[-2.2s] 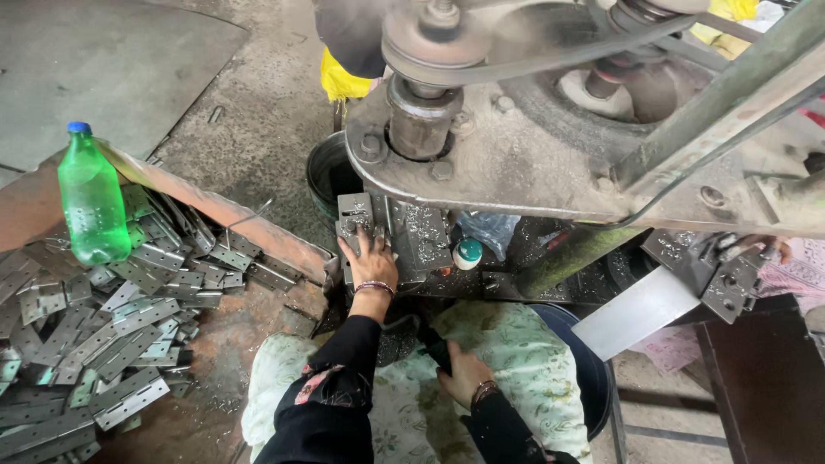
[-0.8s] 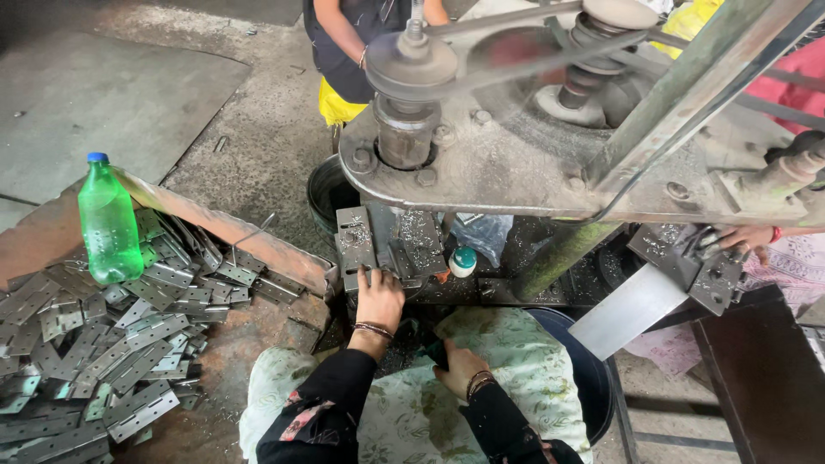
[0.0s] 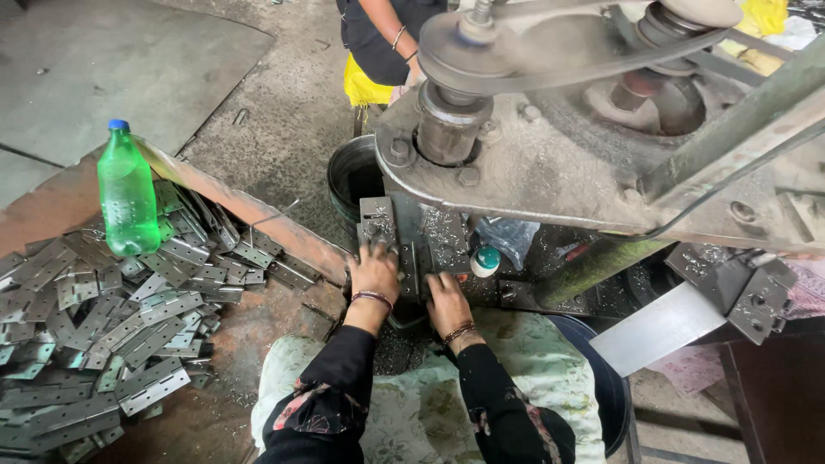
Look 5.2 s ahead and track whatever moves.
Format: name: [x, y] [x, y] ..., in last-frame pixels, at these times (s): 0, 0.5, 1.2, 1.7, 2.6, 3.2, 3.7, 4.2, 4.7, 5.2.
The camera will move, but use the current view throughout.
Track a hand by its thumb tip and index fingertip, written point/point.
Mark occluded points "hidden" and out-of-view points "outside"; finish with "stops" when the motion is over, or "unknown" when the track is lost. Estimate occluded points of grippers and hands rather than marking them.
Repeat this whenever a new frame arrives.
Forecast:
metal hinge with holes: [412, 269] [413, 259] [409, 250] [406, 234] [406, 226] [401, 209] stops
metal hinge with holes: hidden hidden hidden hidden hidden hidden [265, 286] [264, 284] [332, 276] [411, 259]
bent metal lever with dark green grip: [436, 340] [445, 342] [446, 361] [445, 357] [445, 350] [447, 349] [439, 338] [441, 338] [446, 351] [447, 344]
left hand: [395, 277]/[389, 254] [407, 287]/[403, 276] [413, 276]/[405, 268] [411, 264]/[403, 258] [407, 255]/[402, 247] [358, 261]/[350, 259] [279, 289]/[265, 277] [281, 291]/[250, 286] [317, 296]/[302, 258] [403, 278]/[403, 260]
right hand: [431, 299]/[427, 273] [449, 369]/[460, 328] [450, 384]/[462, 351] [448, 388]/[458, 355] [451, 376]/[463, 346] [451, 374]/[462, 340] [442, 363]/[455, 329] [447, 366]/[457, 328] [447, 376]/[457, 337] [450, 375]/[462, 338]

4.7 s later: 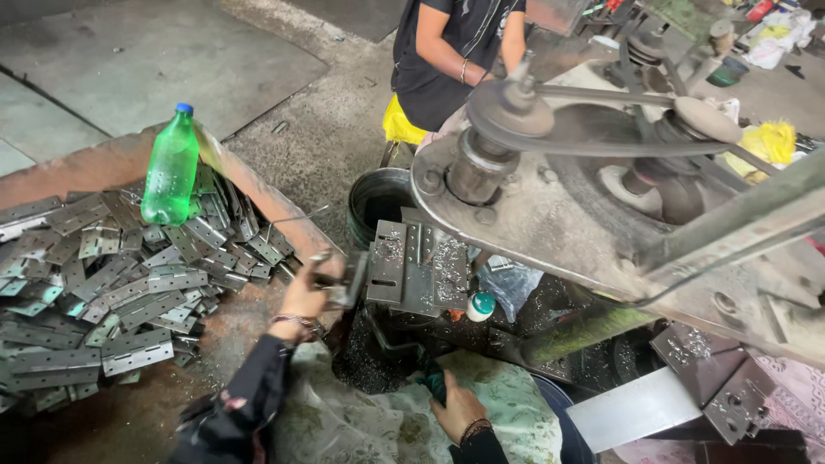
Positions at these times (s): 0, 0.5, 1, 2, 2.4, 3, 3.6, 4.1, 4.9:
metal hinge with holes: [349, 281] [424, 283] [424, 283] [422, 276] [424, 270] [423, 266] [426, 255] [422, 246] [428, 246]
left hand: [332, 295]/[327, 258] [413, 299]/[416, 283] [428, 310]/[435, 292] [416, 304]/[415, 294] [421, 305]/[418, 296] [419, 298]/[416, 291] [422, 284]/[418, 280] [421, 281]/[418, 272] [421, 274]/[419, 265]
right hand: [432, 402]/[449, 369] [435, 402]/[454, 370] [437, 402]/[454, 369] [428, 413]/[449, 385] stops

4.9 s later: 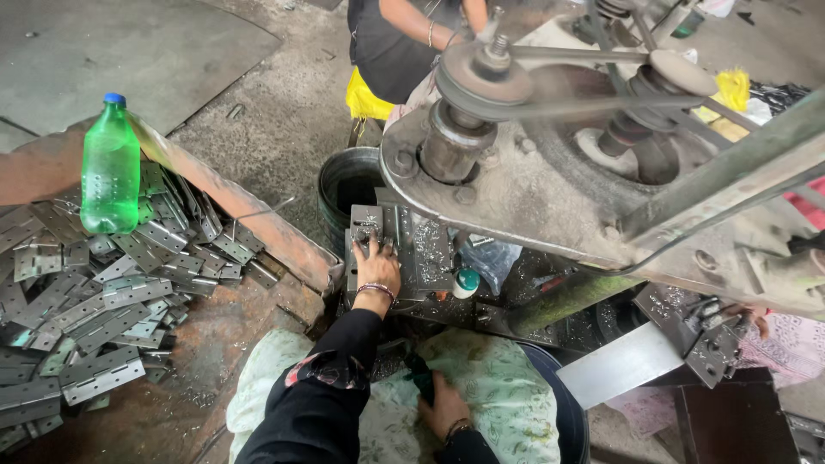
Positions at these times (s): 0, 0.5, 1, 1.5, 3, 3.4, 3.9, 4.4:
metal hinge with holes: [397, 232] [395, 281] [419, 302] [396, 277] [393, 246] [391, 231] stops
left hand: [392, 262]/[389, 253] [389, 316]/[389, 298] [392, 292]/[396, 276] [384, 283]/[384, 264] [395, 268]/[389, 259] [390, 265]/[384, 258] [393, 279]/[389, 271] [393, 278]/[387, 267]
right hand: [418, 398]/[436, 366] [422, 391]/[435, 365] [427, 337]/[443, 315] [411, 308]/[409, 282] [422, 399]/[436, 367] [412, 397]/[429, 367] [419, 391]/[434, 361] [424, 390]/[437, 362]

